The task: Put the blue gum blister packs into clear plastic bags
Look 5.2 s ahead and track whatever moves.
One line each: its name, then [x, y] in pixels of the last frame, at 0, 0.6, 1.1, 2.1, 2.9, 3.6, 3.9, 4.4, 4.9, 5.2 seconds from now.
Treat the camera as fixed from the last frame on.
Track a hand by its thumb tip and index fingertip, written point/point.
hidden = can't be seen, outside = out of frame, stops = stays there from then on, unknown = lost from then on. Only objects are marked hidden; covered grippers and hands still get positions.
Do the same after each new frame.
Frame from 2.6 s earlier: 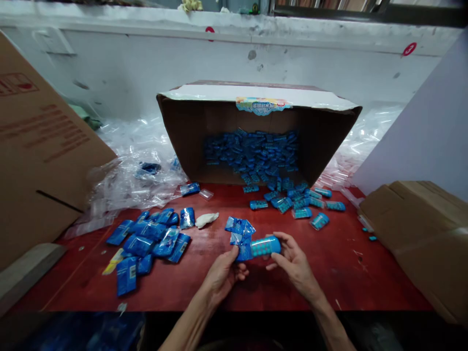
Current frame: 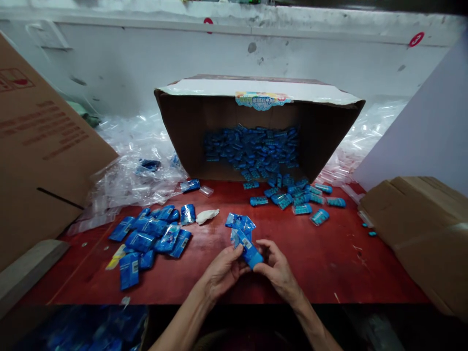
blue gum blister pack: [252, 255] [254, 258] [183, 239] hidden hidden hidden hidden hidden hidden hidden
blue printed plastic bag: [248, 249] [250, 254] [182, 240] hidden hidden hidden hidden hidden hidden hidden
blue gum blister pack: [259, 201] [259, 201] [259, 201] [259, 201] [259, 201] [259, 201] [256, 201] [253, 208] [251, 209] [256, 205]
blue printed plastic bag: hidden hidden hidden [232, 232] [240, 224] [241, 234] stops
left hand: [246, 247]/[251, 248] [254, 257]/[258, 255] [172, 241]/[192, 232] [235, 229]/[238, 232] [247, 226]/[247, 234] [244, 230]/[248, 238] [234, 228]/[234, 236] [236, 231]/[236, 235] [232, 227]/[235, 235] [228, 230]/[230, 237]
right hand: [254, 267]/[256, 243] [258, 274]/[253, 249] [250, 249]/[247, 240] [241, 231]/[239, 235] [247, 228]/[245, 236] [248, 228]/[249, 239] [258, 208]/[254, 200] [249, 217]/[248, 208] [247, 214]/[247, 202] [255, 211]/[253, 197]

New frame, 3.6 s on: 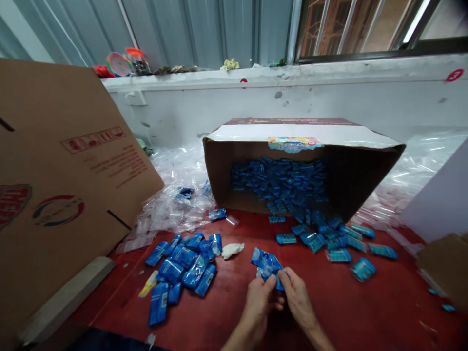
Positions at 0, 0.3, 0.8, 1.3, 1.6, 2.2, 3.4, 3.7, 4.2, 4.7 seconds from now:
blue gum blister pack: [286, 238] [283, 237] [282, 246] [280, 247] [283, 242] [285, 267] [282, 281] [284, 282] [283, 286] [279, 291]
left hand: [275, 274]/[278, 283] [263, 269]/[263, 278] [266, 273]/[265, 278] [261, 267]/[263, 278] [256, 269]/[258, 279] [257, 268]/[261, 278] [258, 267]/[261, 274] [260, 268]/[264, 278] [258, 270]/[261, 278] [263, 273]/[267, 278]
right hand: [279, 271]/[280, 285] [288, 247]/[283, 237] [278, 258]/[277, 245] [276, 253]/[275, 239] [284, 249]/[281, 233] [289, 275]/[288, 254] [287, 290]/[292, 274] [288, 289]/[293, 276] [287, 298]/[291, 279] [281, 304]/[282, 287]

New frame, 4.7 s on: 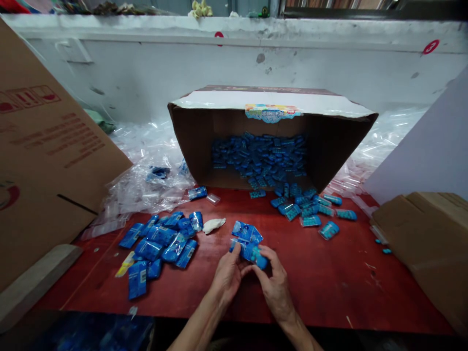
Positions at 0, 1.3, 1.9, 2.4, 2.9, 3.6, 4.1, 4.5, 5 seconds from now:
blue gum blister pack: [328, 230] [328, 230] [328, 230] [328, 230] [328, 230] [333, 222] [298, 232] [298, 232] [294, 249]
blue gum blister pack: [310, 220] [310, 220] [310, 220] [310, 220] [310, 220] [311, 217] [282, 238] stops
blue gum blister pack: [346, 214] [346, 214] [346, 214] [346, 214] [346, 214] [346, 214] [346, 214] [336, 222] [319, 234]
blue gum blister pack: hidden hidden hidden hidden hidden hidden hidden [308, 214] [298, 229]
left hand: [241, 243]/[245, 248] [254, 257]/[263, 264] [212, 245]/[218, 243] [238, 240]/[239, 246] [248, 240]/[247, 241] [256, 242]/[251, 249] unknown
right hand: [257, 267]/[258, 253] [260, 265]/[252, 252] [249, 233]/[249, 229] [252, 233]/[251, 238] [251, 239]/[250, 246] [313, 216]/[311, 211] [322, 201]/[323, 197] [315, 203]/[319, 200] [300, 246]/[289, 236]

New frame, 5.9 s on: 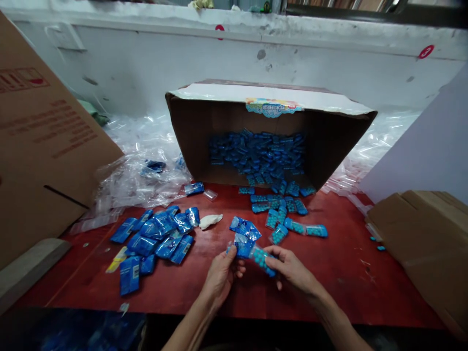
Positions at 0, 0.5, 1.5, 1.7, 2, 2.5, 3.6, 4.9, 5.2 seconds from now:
blue gum blister pack: [264, 261] [260, 269] [250, 269] [252, 277] [249, 276] [249, 274] hidden hidden hidden
blue printed plastic bag: [244, 246] [243, 251] [244, 264] [248, 272] [247, 274] [247, 273] hidden hidden hidden
blue gum blister pack: [279, 234] [279, 234] [279, 234] [279, 234] [279, 234] [279, 234] [279, 234] [277, 235] [267, 247]
blue printed plastic bag: hidden hidden hidden hidden hidden hidden [242, 231] [243, 254] [242, 254]
left hand: [237, 246]/[240, 255] [237, 249]/[240, 256] [241, 260]/[247, 251] [246, 269]/[252, 262] [250, 269]/[254, 273] [248, 278]/[258, 271] [230, 252]/[232, 252] [240, 253]/[240, 262] [236, 253]/[238, 263]
right hand: [264, 260]/[260, 258] [260, 267]/[256, 259] [257, 282]/[256, 263] [257, 292]/[256, 256] [254, 288]/[253, 257] [257, 285]/[252, 258] [247, 226]/[247, 230] [285, 243]/[276, 230] [275, 258]/[271, 249]

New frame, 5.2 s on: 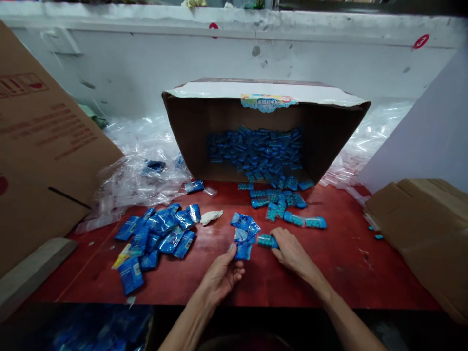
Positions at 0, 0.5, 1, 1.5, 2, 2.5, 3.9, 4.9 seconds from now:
blue gum blister pack: [268, 241] [264, 247] [259, 255] [251, 267] [253, 268] [242, 261] hidden hidden
blue printed plastic bag: [243, 247] [241, 244] [243, 250] [247, 260] [251, 264] [239, 259] hidden hidden
left hand: [236, 246]/[239, 255] [236, 243]/[239, 251] [239, 244]/[242, 249] [244, 256]/[251, 255] [249, 268]/[257, 261] [237, 258]/[245, 262] [236, 238]/[238, 241] [251, 231]/[251, 238]
right hand: [275, 250]/[271, 242] [269, 256]/[269, 242] [265, 265]/[264, 250] [259, 276]/[255, 246] [264, 279]/[251, 250] [259, 269]/[249, 254] [247, 220]/[246, 223] [254, 230]/[253, 238]

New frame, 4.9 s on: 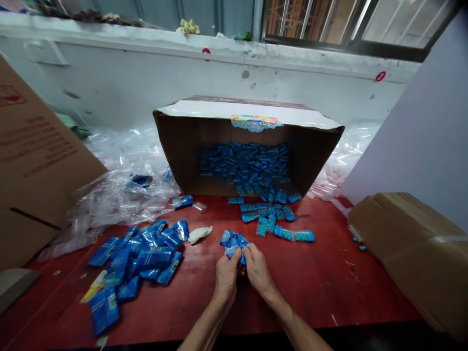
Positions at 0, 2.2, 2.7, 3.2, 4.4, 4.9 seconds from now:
blue printed plastic bag: [237, 253] hidden [228, 258] [236, 259] hidden hidden
blue gum blister pack: hidden hidden [276, 221] [259, 263] hidden hidden

